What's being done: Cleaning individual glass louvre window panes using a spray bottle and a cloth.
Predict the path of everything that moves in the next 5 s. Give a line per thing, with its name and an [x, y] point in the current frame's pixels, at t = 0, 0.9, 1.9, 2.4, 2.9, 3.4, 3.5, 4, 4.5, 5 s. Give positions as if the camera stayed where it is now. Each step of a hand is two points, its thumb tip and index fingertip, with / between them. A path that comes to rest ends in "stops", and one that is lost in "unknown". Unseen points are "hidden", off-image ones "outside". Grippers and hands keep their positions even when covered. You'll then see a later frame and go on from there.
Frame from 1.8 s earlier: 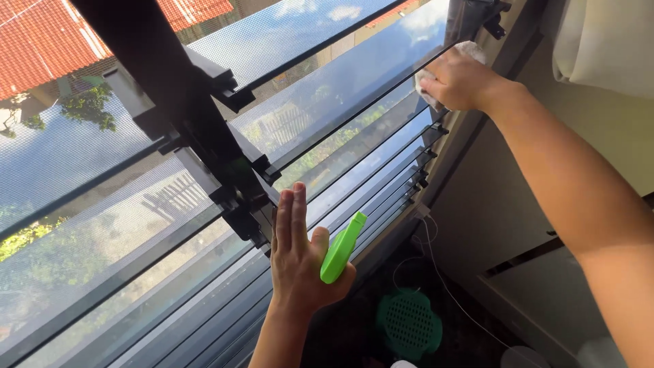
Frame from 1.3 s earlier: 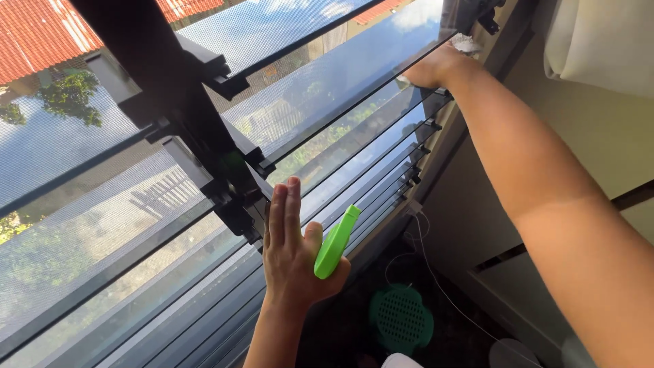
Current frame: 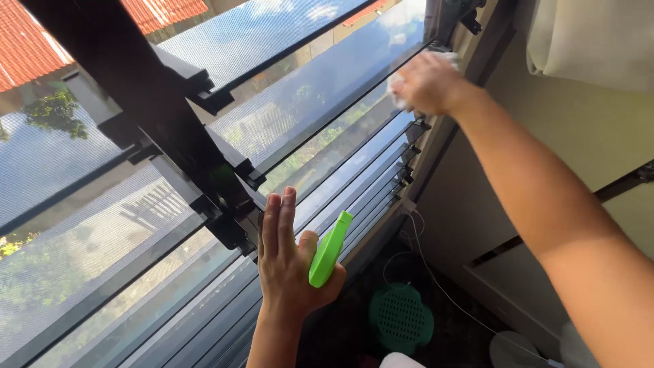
spray bottle with green trigger head: [329, 249] [330, 250] [326, 296] [322, 303] [320, 299] [313, 299] [314, 297] [317, 291] [319, 275] [317, 261]
white cleaning cloth: [421, 74] [451, 55] [370, 109] [286, 163] [289, 169] [306, 161] [300, 162] [304, 164] [368, 114] [294, 165]
left hand: [326, 253]/[310, 248] [325, 255]/[309, 250] [329, 300]/[314, 257] [327, 304]/[315, 257] [324, 301]/[310, 254] [319, 298]/[302, 254] [319, 295]/[304, 252] [324, 294]/[307, 251] [322, 284]/[303, 240] [323, 267]/[292, 232]
right hand: [396, 87]/[401, 81] [376, 71]/[384, 41] [316, 143]/[324, 137] [282, 206]/[249, 197] [260, 193]/[227, 167] [314, 203]/[283, 201] [300, 211]/[270, 202] [311, 209]/[278, 205] [335, 134]/[340, 133] [265, 226]/[240, 176]

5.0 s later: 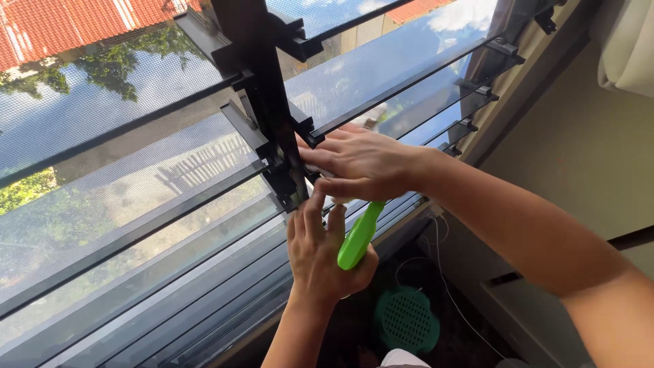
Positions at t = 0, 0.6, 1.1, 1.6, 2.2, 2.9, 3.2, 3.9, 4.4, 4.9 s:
white cleaning cloth: [353, 138] [337, 155] [469, 74] [368, 141] [506, 55] [474, 64] [473, 66] [460, 78] [496, 58] [510, 56]
left hand: [364, 242]/[340, 203] [363, 242]/[346, 209] [363, 239]/[344, 225] [362, 240]/[344, 229] stops
right hand: [320, 192]/[295, 144] [304, 194]/[290, 140] [416, 95]/[418, 98] [333, 156]/[325, 145] [444, 75]/[448, 65] [447, 72]/[491, 43] [457, 60]/[490, 45] [430, 92]/[422, 72] [455, 68]/[451, 69] [448, 65]/[463, 55]

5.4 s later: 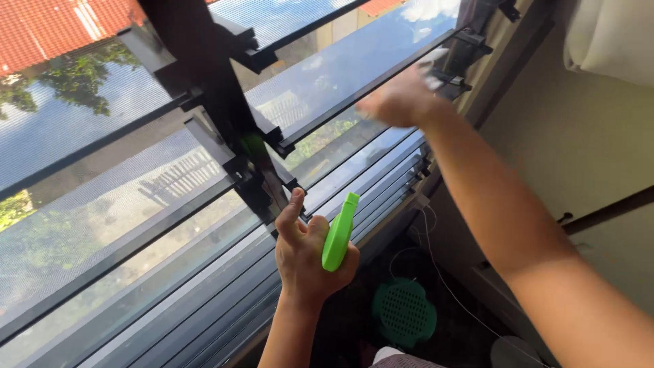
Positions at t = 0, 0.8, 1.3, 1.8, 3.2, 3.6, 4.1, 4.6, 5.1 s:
spray bottle with green trigger head: [339, 233] [339, 239] [337, 237] [340, 239] [335, 240] [325, 235] [332, 234] [333, 236] [335, 239]
white cleaning cloth: [421, 82] [449, 71] [431, 80] [461, 50] [316, 173] [322, 147] [378, 116] [378, 116] [328, 154]
left hand: [340, 240]/[323, 232] [342, 243]/[326, 236] [343, 243]/[328, 236] [343, 248]/[325, 238] [338, 246]/[321, 240] [327, 241]/[310, 235] [335, 245]/[319, 235] stops
right hand: [370, 93]/[368, 78] [429, 63]/[434, 66] [397, 103]/[407, 73] [418, 69]/[419, 58] [307, 186]/[275, 173] [301, 161]/[309, 155] [368, 136]/[344, 116] [369, 145]/[349, 132] [335, 183]/[309, 170]

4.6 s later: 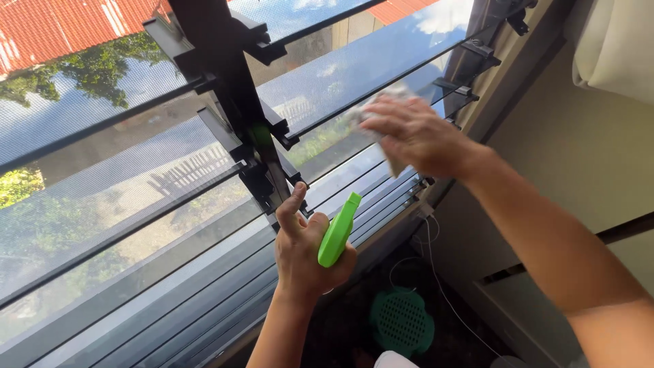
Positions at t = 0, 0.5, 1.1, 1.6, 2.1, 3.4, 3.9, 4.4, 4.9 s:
spray bottle with green trigger head: [338, 231] [340, 234] [345, 231] [342, 227] [342, 224] [338, 223] [337, 235] [339, 246] [325, 243]
white cleaning cloth: [388, 118] [339, 151] [341, 147] [454, 83] [478, 64] [343, 123] [469, 114] [380, 144] [361, 180]
left hand: [340, 240]/[324, 232] [341, 236]/[325, 230] [344, 234]/[326, 224] [340, 231]/[324, 226] [343, 227]/[325, 220] [342, 233]/[328, 222] [339, 241]/[330, 202] [338, 257]/[334, 203] [326, 258]/[320, 202]
right hand: [379, 145]/[359, 132] [344, 178]/[319, 165] [335, 167]/[310, 145] [443, 69]/[457, 94] [451, 68]/[461, 52] [328, 166]/[306, 140] [474, 106]/[471, 91] [391, 118]/[375, 106] [357, 138]/[339, 133]

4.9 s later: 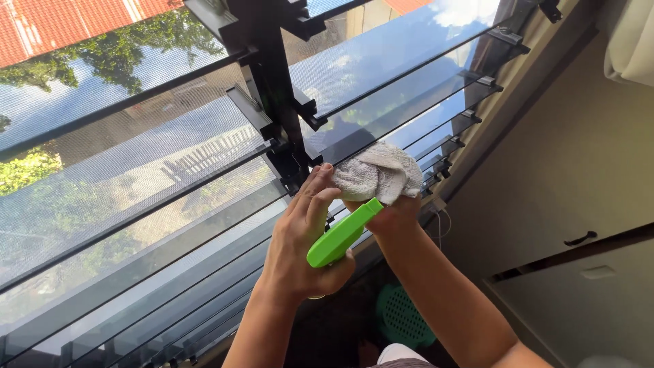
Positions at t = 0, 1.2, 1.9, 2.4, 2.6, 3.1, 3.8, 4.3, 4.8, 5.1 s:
spray bottle with green trigger head: [342, 234] [343, 240] [355, 243] [342, 248] [346, 244] [346, 242] stops
white cleaning cloth: [376, 172] [350, 146] [375, 166] [405, 143] [443, 124] [421, 130] [485, 95] [526, 76] [526, 70] [452, 109]
left hand: [343, 249]/[339, 192] [345, 253]/[336, 196] [356, 252]/[340, 187] [348, 253]/[327, 191] [351, 252]/[330, 190] [353, 245]/[333, 193] [355, 240]/[341, 205] [354, 241]/[341, 214] [354, 242]/[340, 220] [353, 242]/[339, 221]
right hand: [374, 128]/[355, 123] [340, 185]/[323, 147] [396, 140]/[370, 132] [433, 119]/[421, 114] [455, 110]/[446, 100] [446, 97]/[434, 102] [522, 83]/[495, 60] [595, 51]/[540, 29] [585, 60]/[559, 69] [501, 77]/[468, 67]

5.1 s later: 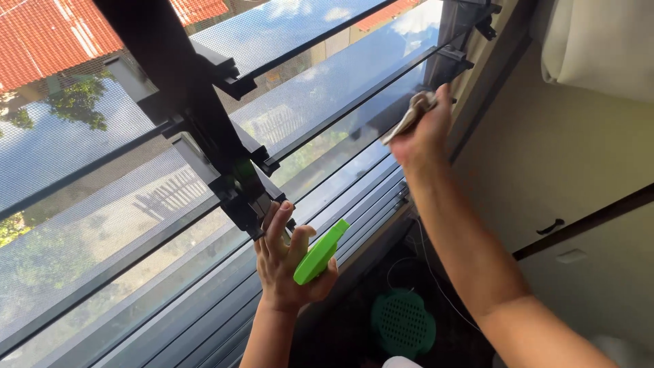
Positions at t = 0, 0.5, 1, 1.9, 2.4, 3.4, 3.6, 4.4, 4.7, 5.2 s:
white cleaning cloth: [409, 118] [456, 96] [346, 151] [420, 88] [436, 70] [437, 74] [402, 95] [438, 71] [329, 144] [336, 159]
left hand: [328, 255]/[312, 237] [328, 256]/[311, 241] [327, 260]/[310, 245] [328, 258]/[310, 243] [327, 258]/[309, 243] stops
right hand: [449, 85]/[417, 78] [502, 80]/[460, 55] [369, 138]/[367, 109] [399, 85]/[398, 77] [422, 75]/[430, 62] [443, 71]/[447, 63] [399, 106]/[398, 95] [382, 88]/[397, 74] [306, 166]/[309, 157] [329, 202]/[309, 191]

